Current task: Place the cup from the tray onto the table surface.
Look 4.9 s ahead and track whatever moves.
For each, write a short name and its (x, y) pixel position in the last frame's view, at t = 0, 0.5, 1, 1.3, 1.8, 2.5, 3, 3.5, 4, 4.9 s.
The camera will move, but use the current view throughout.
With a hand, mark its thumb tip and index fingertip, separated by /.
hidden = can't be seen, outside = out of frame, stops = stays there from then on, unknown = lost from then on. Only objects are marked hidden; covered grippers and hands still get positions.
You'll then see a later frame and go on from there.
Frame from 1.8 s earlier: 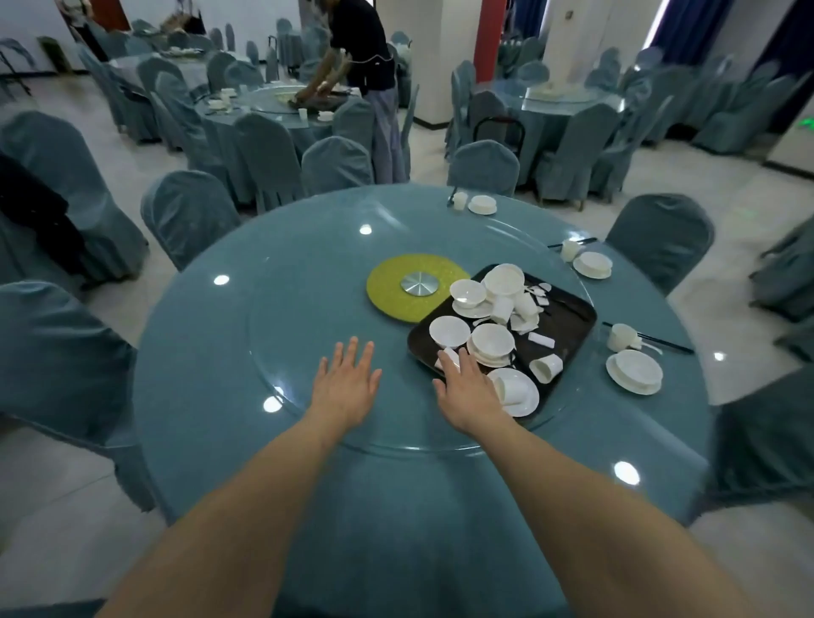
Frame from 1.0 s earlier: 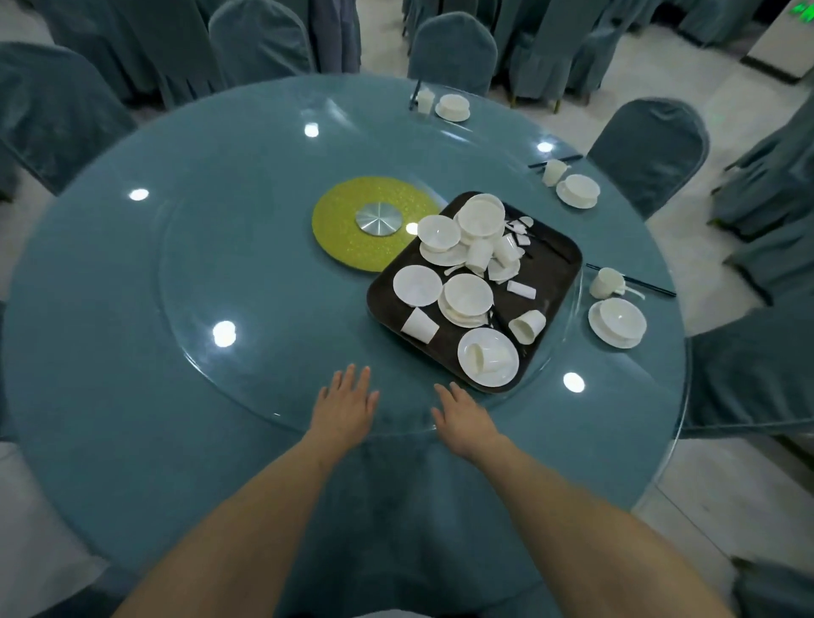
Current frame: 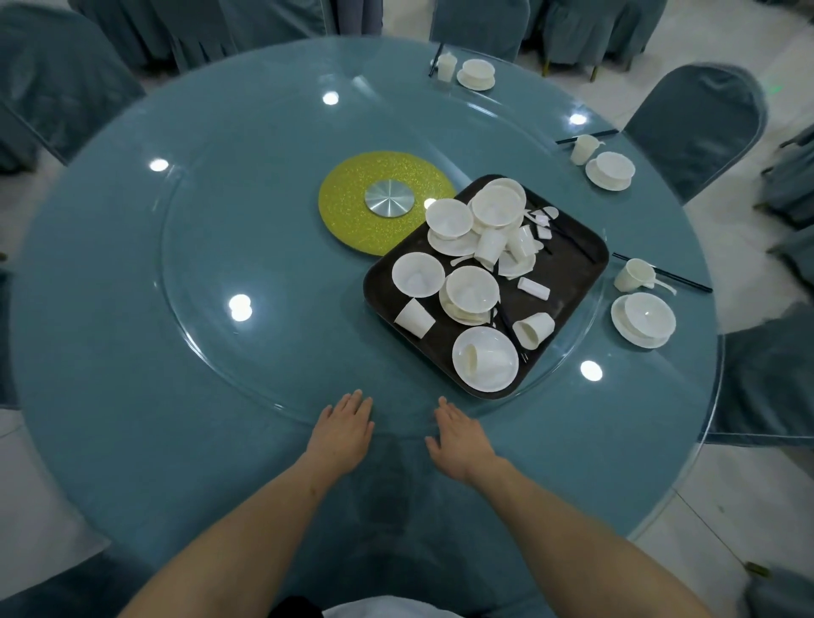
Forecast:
dark tray of tableware: (486, 284) (476, 298) (460, 307) (450, 311) (435, 314) (414, 318) (402, 317) stops
white bowl on saucer: (496, 208) (496, 208) (496, 208) (496, 208) (496, 208) (496, 208) (496, 208) (496, 208) (496, 208) (446, 238)
left hand: (371, 420)/(366, 397) (343, 445)/(364, 408) (329, 436)/(334, 412) (336, 439)/(343, 408) (310, 426)/(311, 412) (273, 411)/(279, 399) (256, 405)/(261, 396) (255, 337)/(253, 327) (342, 291)/(343, 280) (360, 316)/(364, 302)
right hand: (429, 435)/(438, 416) (416, 444)/(408, 417) (440, 433)/(432, 427) (471, 437)/(466, 428) (463, 433)/(463, 402) (437, 444)/(429, 419) (419, 441)/(410, 415) (410, 428)/(404, 411) (466, 311)/(457, 315) (468, 288)/(468, 287)

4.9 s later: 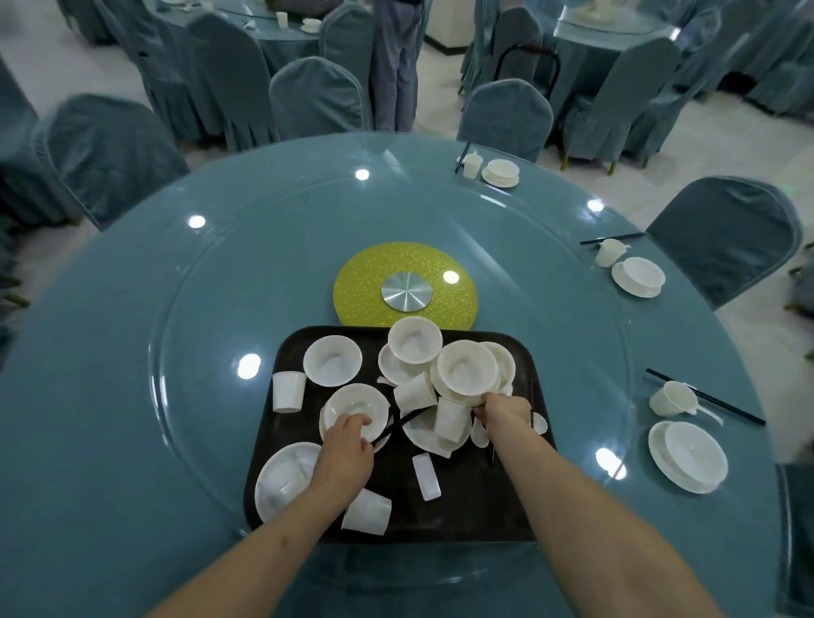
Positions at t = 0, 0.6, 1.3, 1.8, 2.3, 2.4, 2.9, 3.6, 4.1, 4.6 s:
white bowl on saucer: (466, 371) (480, 384) (512, 563) outside outside outside outside outside outside outside
left hand: (361, 436)/(367, 417) (361, 440)/(367, 422) (423, 442)/(425, 440) (461, 543)/(457, 546) outside outside outside outside (438, 617)/outside (385, 605)/(392, 579)
right hand: (486, 405)/(486, 404) (497, 401)/(495, 399) (512, 493)/(513, 487) (536, 614)/(530, 607) outside outside outside outside outside (489, 560)/(487, 562)

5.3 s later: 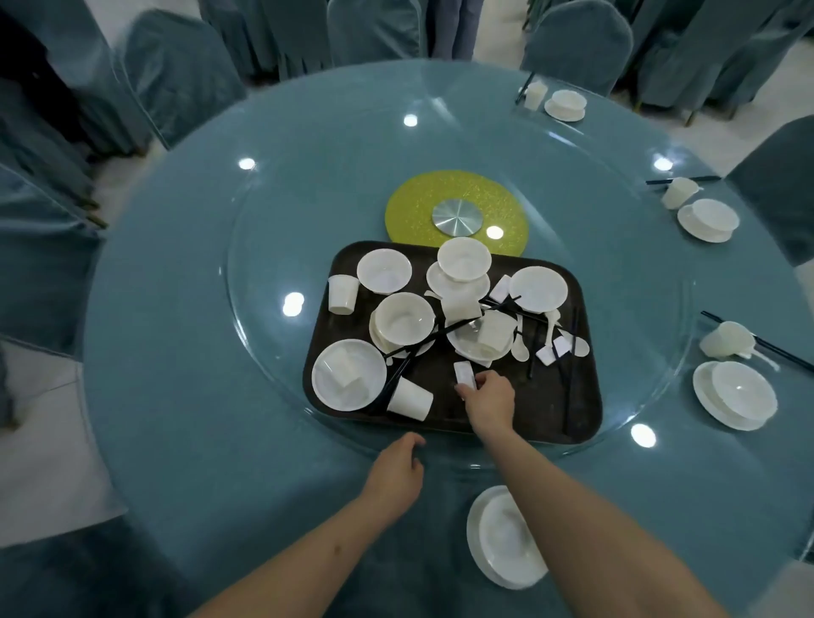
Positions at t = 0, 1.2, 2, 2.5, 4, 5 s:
white chopstick rest: (466, 376) (566, 454) (599, 530) (593, 523) (600, 525) (600, 525)
left hand: (413, 456)/(421, 438) (438, 472)/(446, 457) (436, 474)/(442, 457) (433, 474)/(442, 461) (466, 421)/(467, 416) (460, 409)/(468, 405)
right hand: (461, 384)/(473, 384) (568, 470)/(564, 459) (590, 538)/(593, 542) (585, 532)/(584, 537) (589, 407)/(591, 416) (559, 369)/(572, 370)

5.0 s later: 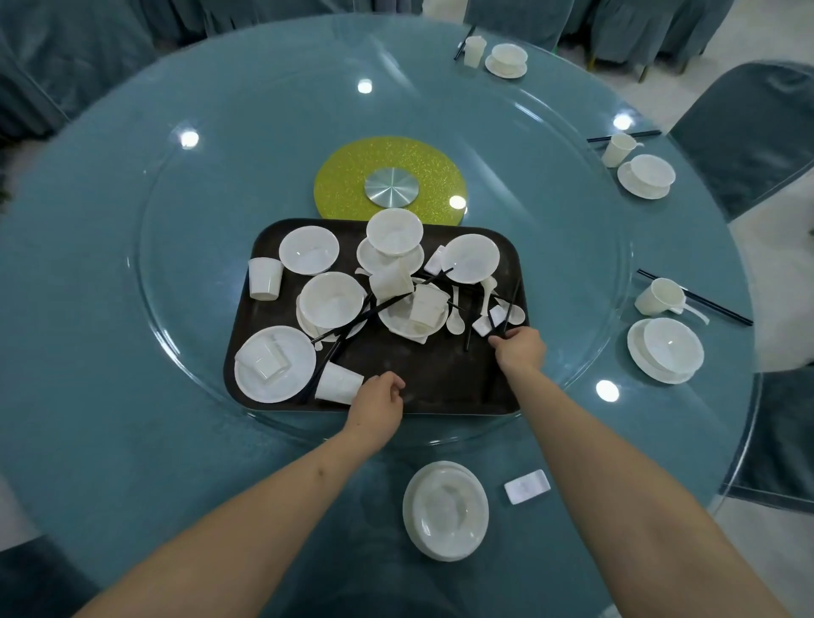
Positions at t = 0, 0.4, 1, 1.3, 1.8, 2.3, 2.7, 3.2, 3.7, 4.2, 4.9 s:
pair of black chopsticks: (501, 340) (502, 340) (500, 386) (495, 416) (473, 401) (471, 396) (468, 397) (475, 398) (480, 392) (482, 400) (538, 459)
left hand: (391, 389)/(400, 384) (394, 390)/(404, 385) (457, 429)/(454, 437) (472, 460)/(475, 463) (449, 470)/(449, 470) (453, 471)/(460, 468) (453, 471)/(460, 466) (455, 476)/(461, 476) (460, 474)/(463, 483) (460, 477)/(464, 483) (412, 444)/(412, 425)
right hand: (493, 339)/(507, 339) (498, 346)/(497, 349) (496, 387)/(504, 391) (488, 421)/(492, 423) (483, 437)/(487, 424) (465, 446)/(463, 441) (462, 450)/(461, 445) (462, 438)/(462, 433) (479, 398)/(476, 394) (480, 399)/(475, 398) (540, 460)/(535, 467)

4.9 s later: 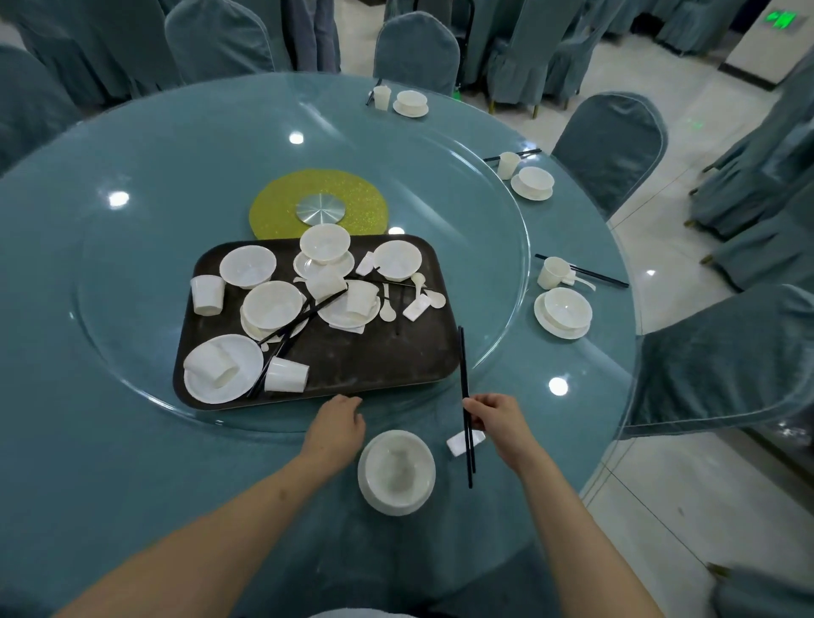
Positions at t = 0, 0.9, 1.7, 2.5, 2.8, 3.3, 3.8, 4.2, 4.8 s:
pair of black chopsticks: (467, 408) (495, 460) (493, 461) (472, 432) stops
left hand: (356, 412)/(356, 399) (345, 425)/(344, 410) (345, 427)/(342, 406) (346, 397)/(351, 386) (344, 382)/(352, 375) (346, 369)/(352, 362) (342, 378)/(350, 371) stops
right hand: (466, 406)/(463, 412) (495, 463)/(502, 469) (492, 462)/(494, 464) (482, 393)/(483, 407) (457, 360)/(457, 368) (432, 323)/(429, 325) (413, 289)/(418, 296) (417, 296)/(423, 300) (433, 306)/(427, 312)

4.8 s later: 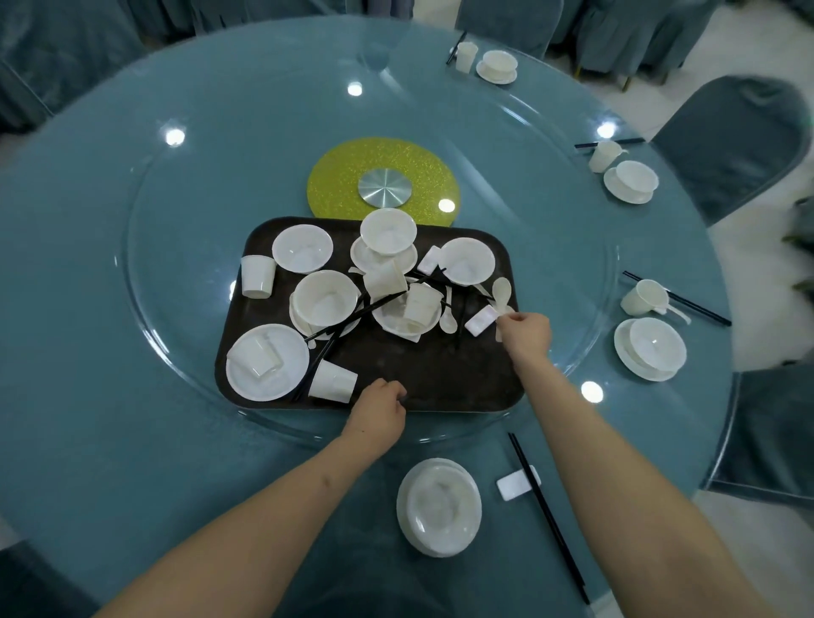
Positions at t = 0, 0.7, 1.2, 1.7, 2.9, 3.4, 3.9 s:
white ceramic spoon: (501, 302) (539, 392) (518, 475) (514, 486) (516, 492) stops
left hand: (394, 399)/(403, 393) (397, 418)/(405, 397) (397, 425)/(404, 399) (396, 424)/(404, 399) (397, 423)/(404, 398) (397, 412)/(405, 395) (392, 395)/(399, 382)
right hand: (504, 327)/(497, 333) (543, 419)/(537, 419) (529, 506)/(526, 515) (528, 515)/(522, 519) (528, 493)/(530, 496) (517, 429)/(520, 428) (487, 378)/(493, 376)

